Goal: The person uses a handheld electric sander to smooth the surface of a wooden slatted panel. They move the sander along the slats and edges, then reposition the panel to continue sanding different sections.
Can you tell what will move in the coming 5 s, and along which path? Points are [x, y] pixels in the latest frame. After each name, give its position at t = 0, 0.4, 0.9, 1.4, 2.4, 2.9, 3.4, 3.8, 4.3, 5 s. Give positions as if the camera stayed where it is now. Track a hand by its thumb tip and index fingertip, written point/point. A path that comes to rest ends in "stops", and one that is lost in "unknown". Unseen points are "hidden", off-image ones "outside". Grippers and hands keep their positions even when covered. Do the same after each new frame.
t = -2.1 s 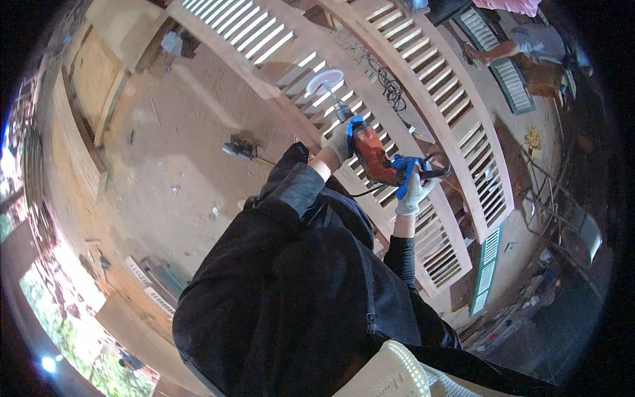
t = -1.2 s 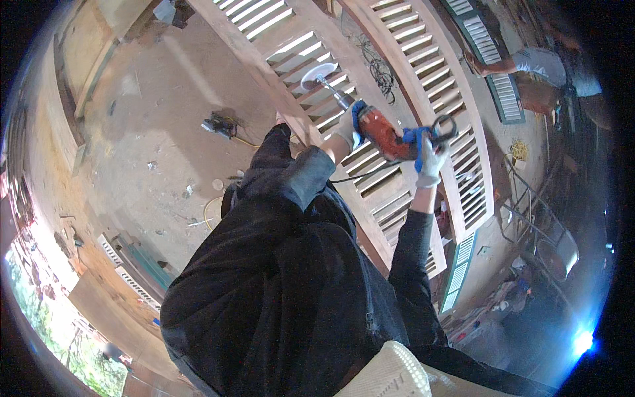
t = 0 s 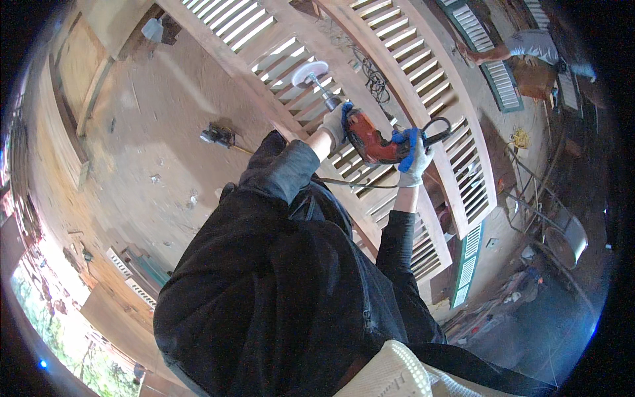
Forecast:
red electric drill with sanding disc: [364, 135] [359, 154] [343, 165] [355, 156] [381, 144] [360, 149] [364, 177] [358, 173] [356, 172] [381, 164]
left hand: [343, 102]/[348, 106] [346, 121]/[349, 126] [333, 133]/[336, 136] [337, 124]/[346, 130] [367, 107]/[368, 110] [342, 121]/[348, 126] [356, 140]/[356, 145] [351, 138]/[353, 144] [343, 137]/[344, 138] [366, 127]/[368, 130]
right hand: [413, 130]/[411, 129] [405, 168]/[405, 166] [385, 175]/[387, 173] [400, 159]/[399, 158] [428, 156]/[427, 155] [405, 156]/[405, 156] [410, 199]/[406, 197] [399, 185]/[398, 187] [388, 186]/[391, 183] [423, 172]/[422, 170]

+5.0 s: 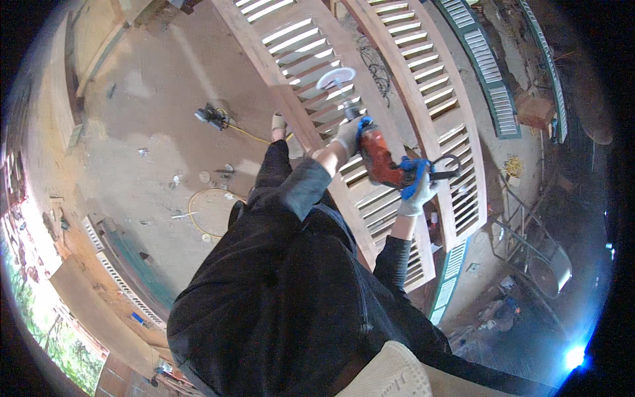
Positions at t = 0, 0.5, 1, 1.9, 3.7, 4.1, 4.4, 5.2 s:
red electric drill with sanding disc: [376, 153] [377, 148] [358, 158] [375, 163] [350, 173] [357, 170] [356, 171] [394, 146]
left hand: [364, 115]/[366, 119] [367, 111]/[367, 116] [349, 122]/[350, 127] [365, 123]/[366, 126] [341, 138]/[346, 139] [354, 135]/[356, 137] [349, 139]/[350, 140] [376, 115]/[383, 120]
right hand: [420, 162]/[419, 160] [422, 161]/[420, 163] [412, 163]/[406, 165] [420, 188]/[413, 187] [389, 193]/[393, 192] [399, 191]/[399, 187] [400, 188]/[396, 187] [443, 138]/[439, 139]

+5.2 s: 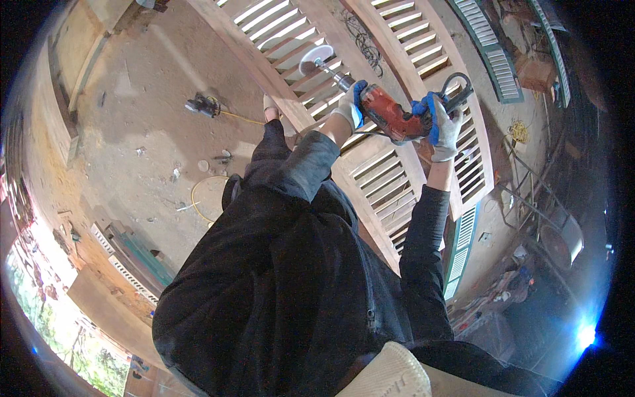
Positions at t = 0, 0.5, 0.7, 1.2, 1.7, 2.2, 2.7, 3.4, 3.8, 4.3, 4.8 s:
red electric drill with sanding disc: [383, 109] [382, 116] [373, 146] [353, 151] [353, 149] [367, 134] [350, 146] [295, 172] [309, 178] [365, 159] [366, 164]
left hand: [362, 80]/[371, 84] [366, 84]/[376, 91] [356, 107]/[361, 113] [344, 116]/[343, 120] [339, 115]/[348, 122] [340, 100]/[354, 106] [337, 113]/[338, 118] [280, 142]/[290, 144] [292, 146]/[305, 141] [353, 122]/[349, 122] [346, 128]/[346, 129]
right hand: [433, 95]/[429, 96] [430, 127]/[431, 124] [420, 152]/[421, 150] [394, 163]/[399, 160] [396, 160]/[397, 159] [416, 130]/[411, 128] [393, 154]/[390, 153] [337, 200]/[339, 195] [351, 199]/[352, 195] [419, 156]/[415, 157] [420, 160]/[416, 163]

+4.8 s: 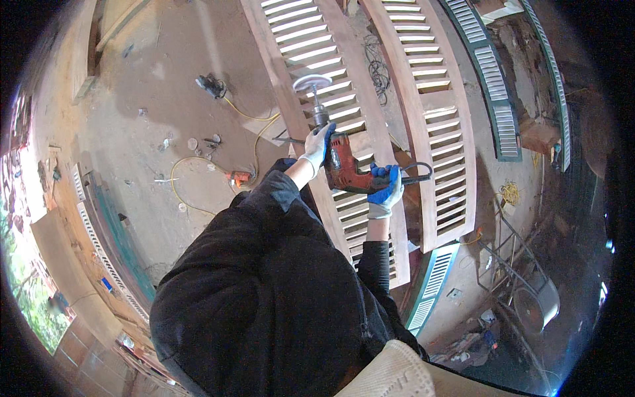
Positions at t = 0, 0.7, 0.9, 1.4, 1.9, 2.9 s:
red electric drill with sanding disc: [340, 163] [333, 160] [317, 160] [377, 141] [346, 154] [322, 152]
left hand: [330, 125]/[331, 128] [324, 124]/[324, 130] [318, 124]/[317, 128] [356, 109]/[360, 113] [342, 117]/[345, 124] [316, 117]/[324, 124]
right hand: [396, 167]/[392, 170] [387, 169]/[381, 170] [372, 179]/[363, 180] [426, 138]/[423, 142] [398, 167]/[391, 168] [364, 166]/[367, 165]

